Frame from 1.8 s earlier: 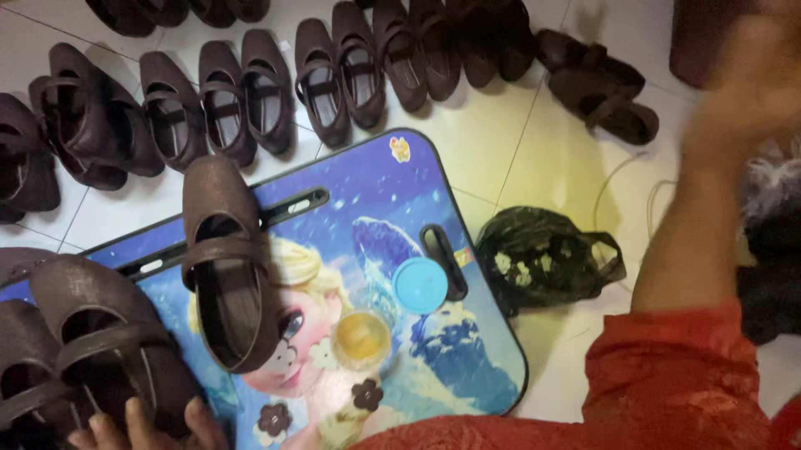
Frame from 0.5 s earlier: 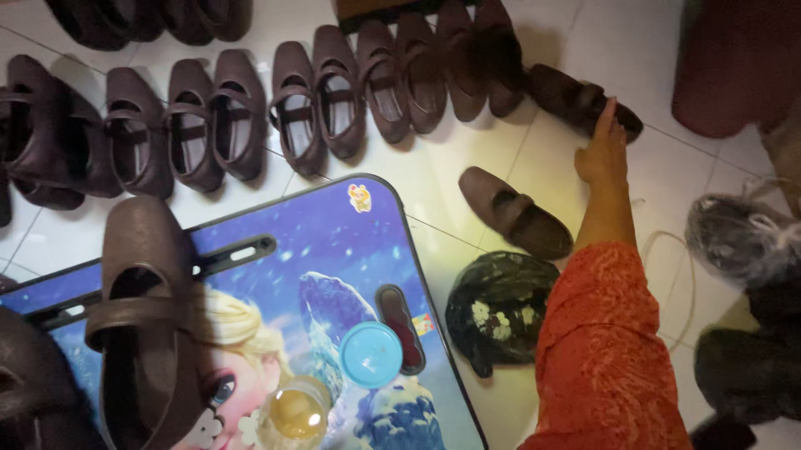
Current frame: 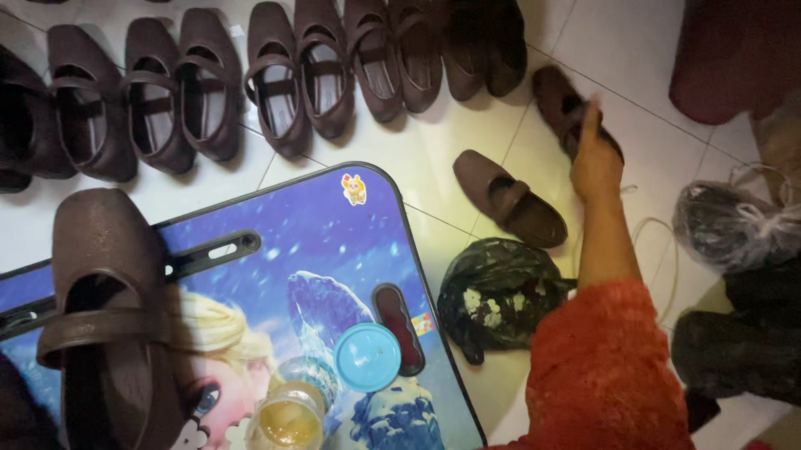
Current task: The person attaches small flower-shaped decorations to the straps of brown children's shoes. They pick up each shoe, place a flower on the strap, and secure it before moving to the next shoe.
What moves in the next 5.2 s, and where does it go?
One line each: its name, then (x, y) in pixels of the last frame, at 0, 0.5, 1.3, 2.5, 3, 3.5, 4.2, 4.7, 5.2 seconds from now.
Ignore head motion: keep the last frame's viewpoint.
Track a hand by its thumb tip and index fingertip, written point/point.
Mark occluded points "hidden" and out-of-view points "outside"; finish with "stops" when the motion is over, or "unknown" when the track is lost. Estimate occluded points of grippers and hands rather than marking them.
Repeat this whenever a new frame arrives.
brown strap shoe: (509, 200) (497, 200) (655, 433) outside outside (167, 273) (183, 291) stops
brown strap shoe: (573, 115) (540, 181) (322, 313) outside outside outside (213, 362) (232, 305) (212, 311)
right hand: (584, 136)/(601, 65) (536, 207)/(558, 137) outside/(549, 288) outside outside (229, 347)/(154, 240) outside/(186, 449) (267, 433)/(195, 405) outside/(241, 417)

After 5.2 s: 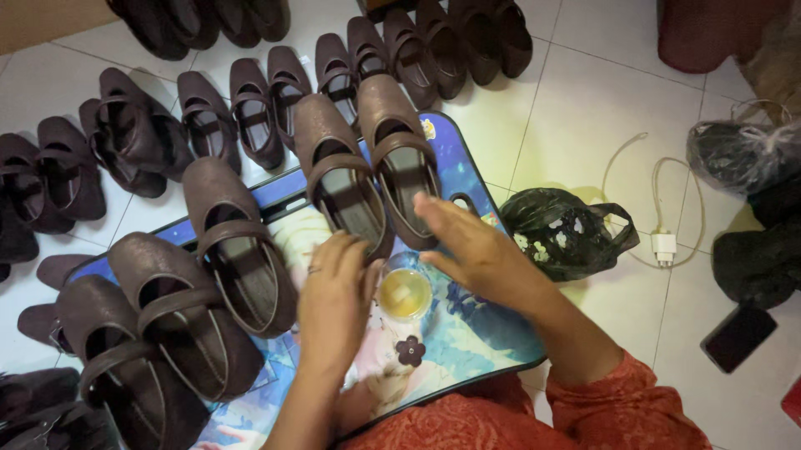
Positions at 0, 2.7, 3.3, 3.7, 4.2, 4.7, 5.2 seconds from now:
brown strap shoe: (238, 245) (238, 245) (238, 245) (238, 245) (238, 245) (238, 245) (57, 306)
brown strap shoe: (477, 40) (726, 101) (533, 179) (244, 238) (168, 279) (400, 180) (220, 211)
brown strap shoe: (511, 35) (611, 87) (405, 165) (145, 285) (84, 328) (283, 171) (279, 188)
left hand: (378, 264)/(358, 240) (303, 298)/(249, 284) (305, 348)/(243, 302) (156, 431)/(117, 358) (130, 434)/(84, 377) (283, 340)/(227, 310) (134, 406)/(68, 414)
right hand: (429, 254)/(424, 192) (676, 126)/(715, 77) (470, 212)/(501, 114) (189, 311)/(200, 205) (93, 336)/(101, 229) (288, 197)/(322, 96) (259, 211)/(267, 113)

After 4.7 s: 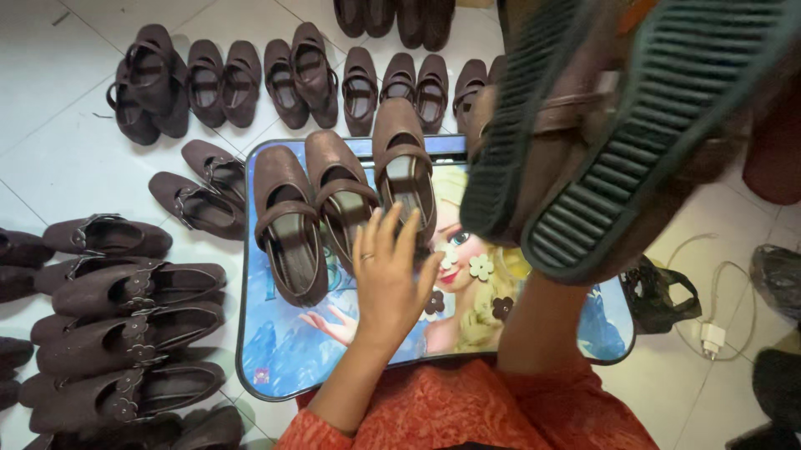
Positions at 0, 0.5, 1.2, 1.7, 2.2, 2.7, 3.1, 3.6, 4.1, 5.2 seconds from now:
brown strap shoe: (404, 169) (318, 156) (246, 175) outside (634, 406) (643, 408) stops
brown strap shoe: (651, 138) (477, 129) (398, 165) stops
brown strap shoe: (532, 119) (487, 141) (446, 162) stops
left hand: (435, 256)/(411, 213) (346, 245)/(308, 228) (362, 310)/(343, 315) (471, 322)/(473, 302) (422, 322)/(407, 286) (421, 329)/(405, 288) (414, 328)/(397, 290) (415, 328)/(399, 291) stops
right hand: (570, 123)/(595, 77) (495, 142)/(575, 70) (414, 188)/(464, 126) (781, 345)/outside (649, 402)/(734, 434) (664, 284)/(716, 251) (624, 268)/(687, 224) (638, 263)/(683, 212) (637, 260)/(682, 214) (603, 309)/(618, 254)

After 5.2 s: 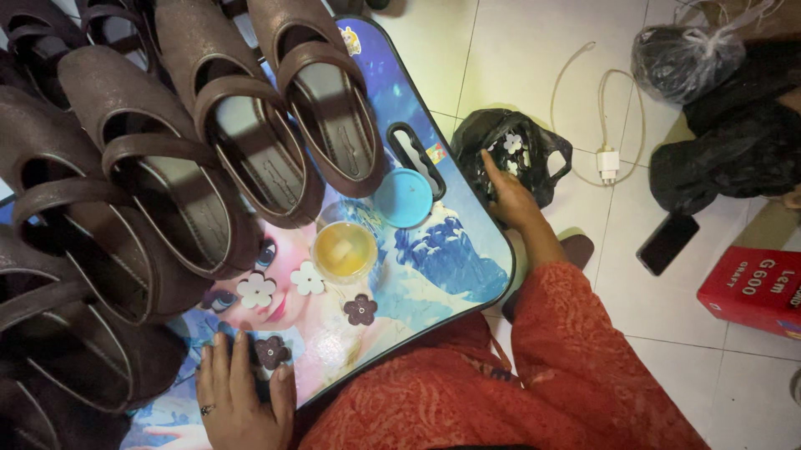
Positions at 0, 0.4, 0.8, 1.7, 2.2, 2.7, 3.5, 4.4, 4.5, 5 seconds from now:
brown strap shoe: (44, 406) (44, 406) (44, 406) (44, 406) (44, 406) (44, 406) (44, 406) outside outside outside
brown strap shoe: (73, 323) (73, 323) (73, 323) (73, 323) (73, 323) (73, 323) (73, 323) outside outside outside
bunch of flower decorations: hidden hidden hidden hidden (540, 209) (629, 204) (270, 357) stops
left hand: (282, 365)/(239, 337) (282, 365)/(242, 335) (281, 363)/(240, 334) (288, 360)/(242, 329) (290, 363)/(242, 334) (287, 364)/(236, 339) (183, 367)/(75, 390) outside outside outside
right hand: (486, 203)/(479, 135) (502, 187)/(521, 128) (471, 173)/(509, 105) (481, 194)/(530, 139) (530, 223)/(550, 147) (576, 213)/(673, 157) (334, 289)/(334, 239) (344, 283)/(371, 211) (346, 275)/(366, 204) (348, 253)/(386, 187)

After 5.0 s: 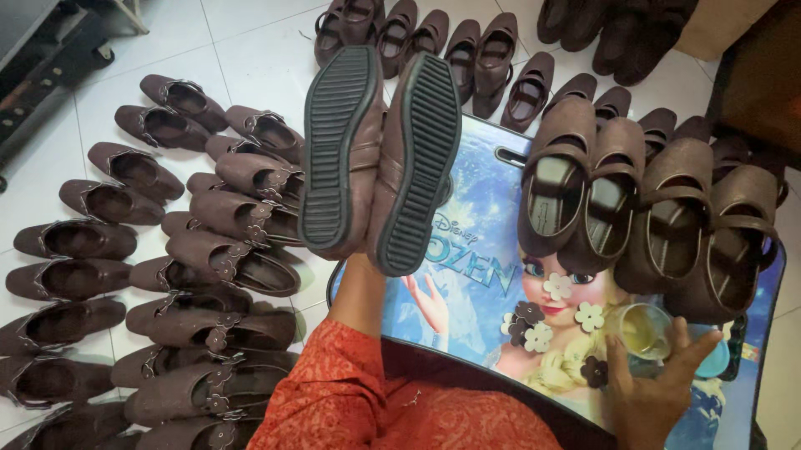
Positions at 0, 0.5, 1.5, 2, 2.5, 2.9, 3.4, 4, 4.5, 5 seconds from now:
brown strap shoe: (416, 162) (403, 160) (422, 137) (415, 160) stops
brown strap shoe: (340, 150) (330, 155) (472, 163) (472, 166) (472, 166) (450, 176) (391, 270) (420, 271) stops
bunch of flower decorations: (526, 326) (526, 326) (526, 326) (526, 326) (526, 326) (526, 326) (526, 326) (526, 326) (551, 366) (524, 312)
left hand: (380, 147)/(411, 156) (384, 142)/(413, 156) (452, 160)/(419, 160) (480, 257)/(480, 211) (452, 242)/(464, 203) (404, 274)/(414, 253) (337, 339)/(345, 323) (458, 366)/(466, 349) (555, 385)/(562, 348) (550, 354)/(555, 338)
right hand: (611, 340)/(719, 338) (610, 345)/(728, 344) (606, 350)/(718, 348) (553, 355)/(600, 334) (512, 340)/(542, 286) (630, 372)/(702, 354) (656, 361)/(690, 344) (599, 354)/(639, 334) (620, 383)/(655, 368) (621, 405)/(645, 394)

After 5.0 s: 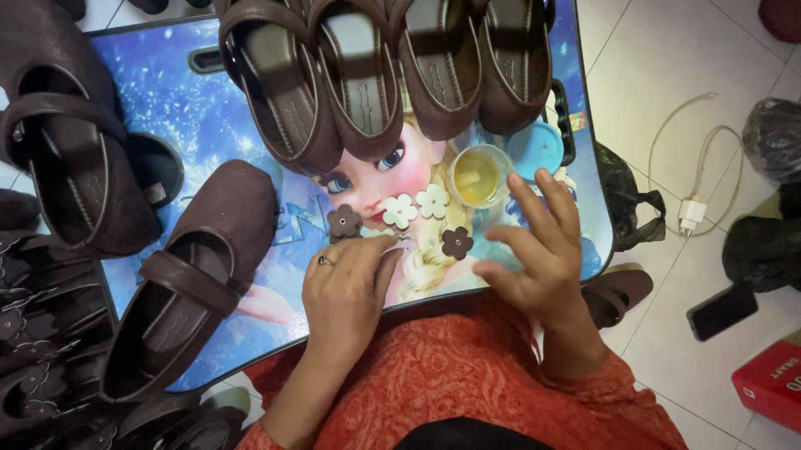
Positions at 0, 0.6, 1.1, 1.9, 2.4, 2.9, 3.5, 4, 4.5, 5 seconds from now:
brown strap shoe: (192, 280) (192, 280) (192, 280) (192, 280) (192, 280) (192, 280) (183, 276) (226, 290) (236, 285) (244, 287)
brown flower decoration with white back: (398, 245) (384, 241) (394, 260) (394, 261) (394, 261) (400, 289) (316, 268) (262, 329) (259, 318) (283, 321)
left hand: (396, 255)/(388, 238) (369, 248)/(352, 210) (383, 269)/(376, 230) (378, 271)/(376, 234) (377, 275)/(377, 237) (379, 288)/(390, 254) (239, 297)/(161, 290) (226, 327)/(227, 323) (202, 317)/(231, 295) (215, 317)/(154, 270)
right hand: (473, 267)/(496, 230) (466, 273)/(445, 258) (425, 265)/(403, 253) (426, 273)/(403, 261) (425, 277)/(396, 265) (422, 279)/(432, 244) (342, 267)/(333, 206) (273, 313)/(313, 187) (285, 301)/(293, 193) (305, 306)/(312, 209)

